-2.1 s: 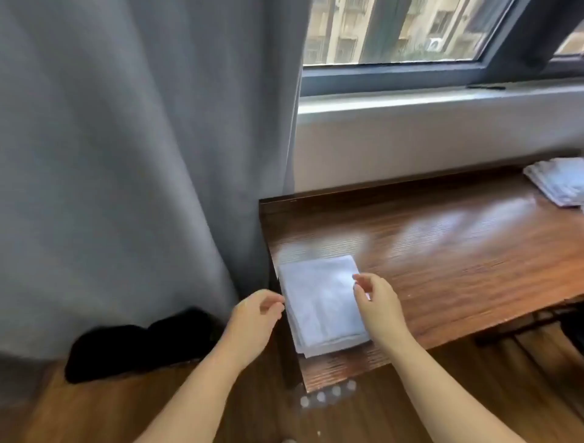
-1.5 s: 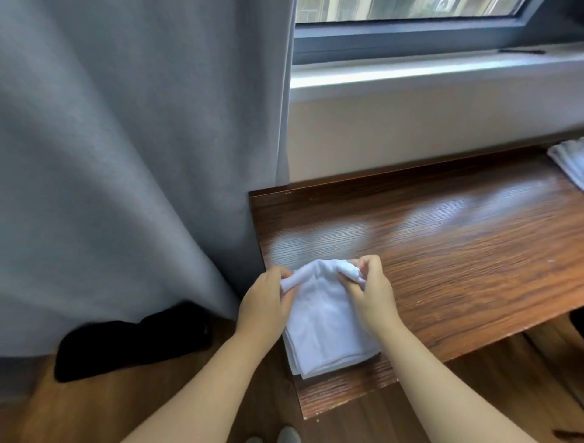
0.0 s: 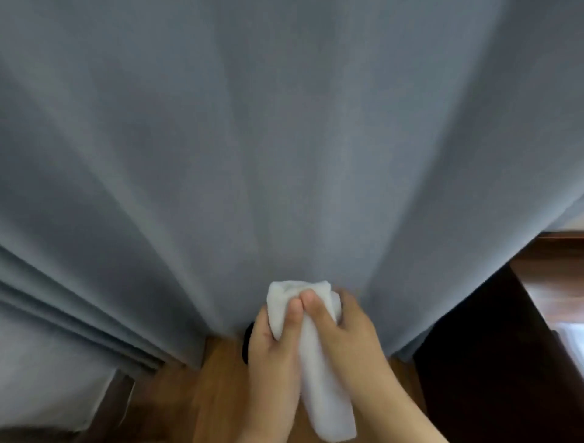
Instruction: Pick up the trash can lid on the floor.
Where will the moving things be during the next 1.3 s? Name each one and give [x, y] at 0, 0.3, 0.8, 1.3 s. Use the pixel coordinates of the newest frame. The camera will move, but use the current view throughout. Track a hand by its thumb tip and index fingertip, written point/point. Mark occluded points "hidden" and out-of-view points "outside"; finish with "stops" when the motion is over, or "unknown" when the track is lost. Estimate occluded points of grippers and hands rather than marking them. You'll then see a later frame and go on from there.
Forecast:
white towel: [313, 352] [258, 339] [288, 375] [309, 376]
left hand: [306, 295]/[309, 301] [254, 324]/[256, 322] [276, 352]/[285, 357] [299, 362]/[290, 369]
right hand: [312, 298]/[316, 285] [255, 331]/[264, 317] [292, 352]/[290, 352] [319, 351]/[313, 355]

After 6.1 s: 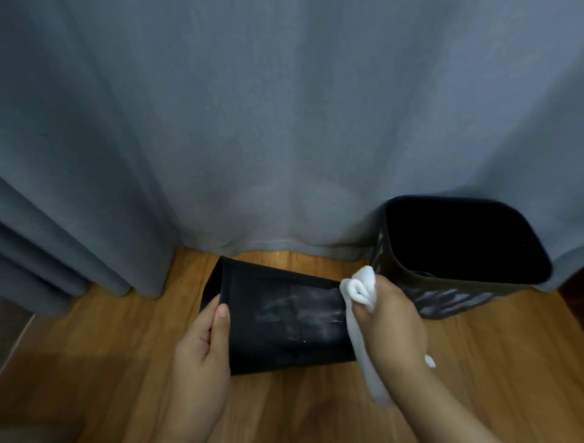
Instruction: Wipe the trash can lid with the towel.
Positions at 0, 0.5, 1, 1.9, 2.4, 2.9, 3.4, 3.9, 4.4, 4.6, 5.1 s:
white towel: [361, 324] [343, 324] [304, 318] [343, 328] [333, 318] [300, 311] [263, 305] [371, 328] [316, 330] [332, 314] [331, 311]
black plastic trash can: [283, 317] [281, 316] [279, 314] [276, 315] [271, 314] [267, 315] [278, 312] [283, 308] [273, 309] [277, 306] [270, 313]
right hand: [353, 294]/[356, 290] [331, 294]/[332, 284] [306, 304]/[305, 280] [330, 292]/[333, 299] [324, 290]/[324, 276] [291, 272]/[290, 269] [263, 292]/[265, 273] [366, 321]/[362, 307] [312, 311]/[307, 310] [331, 292]/[330, 289] [327, 273]/[337, 274]

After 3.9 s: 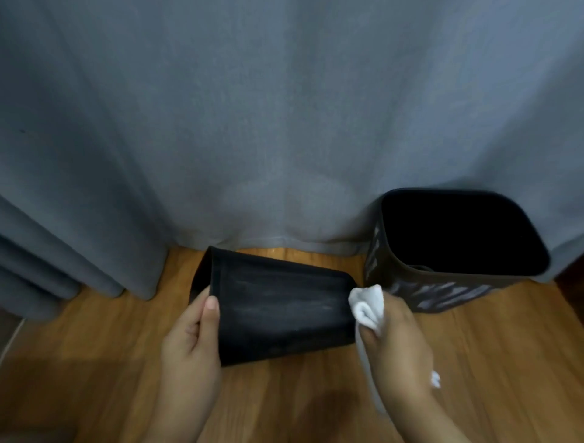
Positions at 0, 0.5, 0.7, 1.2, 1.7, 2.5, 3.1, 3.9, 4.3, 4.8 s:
white towel: [368, 324] [312, 328] [328, 311] [326, 308] [238, 333] [310, 317] [277, 295] [298, 308] [278, 299] [285, 299]
black plastic trash can: [276, 306] [266, 308] [271, 304] [264, 311] [272, 307] [258, 310] [251, 310] [251, 313] [246, 312] [252, 312]
left hand: [207, 297]/[224, 278] [196, 295]/[207, 276] [209, 292]/[224, 273] [197, 301]/[212, 279] [197, 300]/[214, 283] [196, 297]/[216, 281] [199, 299]/[216, 281] [194, 301]/[206, 283] [203, 298]/[218, 275] [192, 306]/[203, 287]
right hand: [362, 316]/[358, 303] [307, 309]/[302, 308] [326, 289]/[325, 286] [322, 269]/[332, 270] [233, 345]/[234, 301] [295, 276]/[303, 275] [247, 327]/[247, 298] [265, 278]/[288, 269] [265, 274]/[274, 260] [269, 293]/[291, 252]

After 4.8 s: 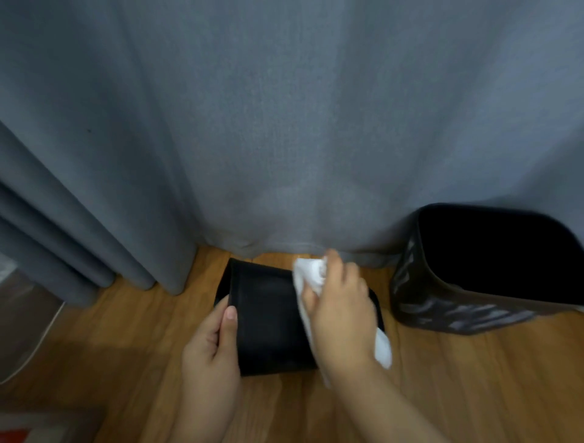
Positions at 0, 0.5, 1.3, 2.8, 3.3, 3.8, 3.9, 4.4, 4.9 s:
white towel: [317, 306] [283, 317] [281, 289] [376, 336] [369, 329] [370, 355] [368, 360] [308, 329] [287, 328]
black plastic trash can: [288, 317] [295, 319] [303, 322] [290, 319] [285, 322] [275, 334] [273, 335] [272, 346] [239, 396]
left hand: [231, 305]/[244, 287] [223, 300]/[245, 289] [236, 302]/[253, 285] [221, 283]/[247, 301] [254, 345]/[267, 313] [241, 285]/[262, 291] [237, 289]/[258, 288] [241, 296]/[267, 302] [244, 303]/[264, 307]
right hand: [301, 299]/[326, 260] [270, 310]/[295, 268] [272, 249]/[291, 216] [372, 306]/[392, 285] [369, 287]/[393, 267] [376, 299]/[390, 282] [371, 303]/[385, 284] [313, 281]/[311, 259] [318, 229]/[316, 238]

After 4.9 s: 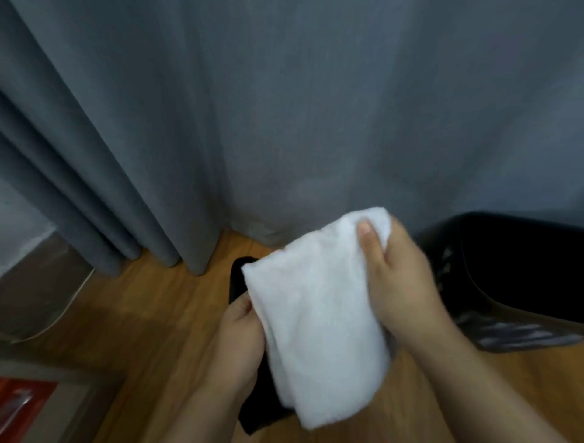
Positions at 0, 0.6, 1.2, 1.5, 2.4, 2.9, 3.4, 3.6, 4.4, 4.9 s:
white towel: [321, 318] [304, 301] [294, 294] [362, 308] [358, 304] [335, 318] [332, 318] [286, 329] [284, 294] [359, 331]
black plastic trash can: [265, 379] [291, 346] [291, 329] [297, 325] [298, 328] [294, 330] [292, 331] [297, 330] [296, 327] [299, 338]
left hand: [274, 289]/[295, 295] [264, 291]/[290, 292] [257, 282]/[273, 259] [257, 280]/[272, 259] [257, 277]/[276, 261] [257, 274]/[279, 263] [257, 271]/[278, 259] [252, 275]/[281, 274] [260, 276]/[277, 257] [251, 282]/[272, 269]
right hand: [363, 221]/[357, 230] [281, 317]/[310, 270] [277, 296]/[295, 252] [360, 280]/[375, 263] [352, 275]/[360, 272] [336, 290]/[346, 273] [330, 293]/[339, 271] [274, 318]/[274, 279] [274, 258]/[286, 252] [357, 296]/[368, 294]

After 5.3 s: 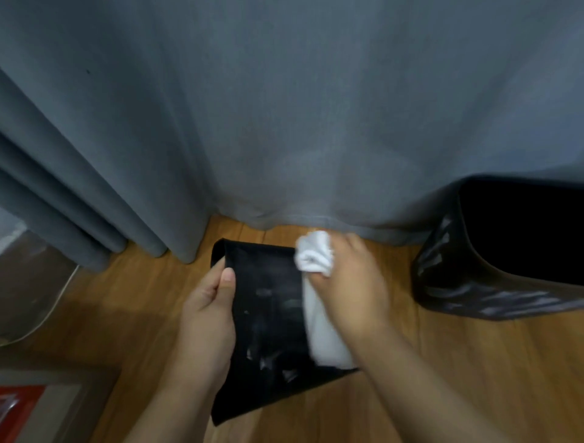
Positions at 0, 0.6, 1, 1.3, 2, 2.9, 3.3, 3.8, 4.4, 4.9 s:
white towel: [318, 297] [349, 320] [276, 326] [344, 314] [288, 327] [326, 318] [303, 320] [307, 322] [301, 292] [269, 292]
black plastic trash can: [285, 322] [282, 325] [284, 325] [286, 321] [284, 323] [282, 312] stops
left hand: [228, 266]/[251, 250] [219, 265]/[242, 252] [218, 264]/[239, 253] [224, 259]/[246, 249] [217, 260]/[239, 254] [229, 265]/[258, 264] [228, 258]/[250, 257] [225, 258]/[254, 262] [227, 252]/[256, 257] [229, 252]/[253, 251]
right hand: [315, 265]/[318, 254] [346, 282]/[354, 272] [267, 305]/[266, 265] [340, 288]/[348, 266] [277, 305]/[278, 288] [317, 292]/[319, 272] [292, 303]/[290, 276] [299, 285]/[302, 263] [289, 251]/[295, 235] [253, 249]/[263, 248]

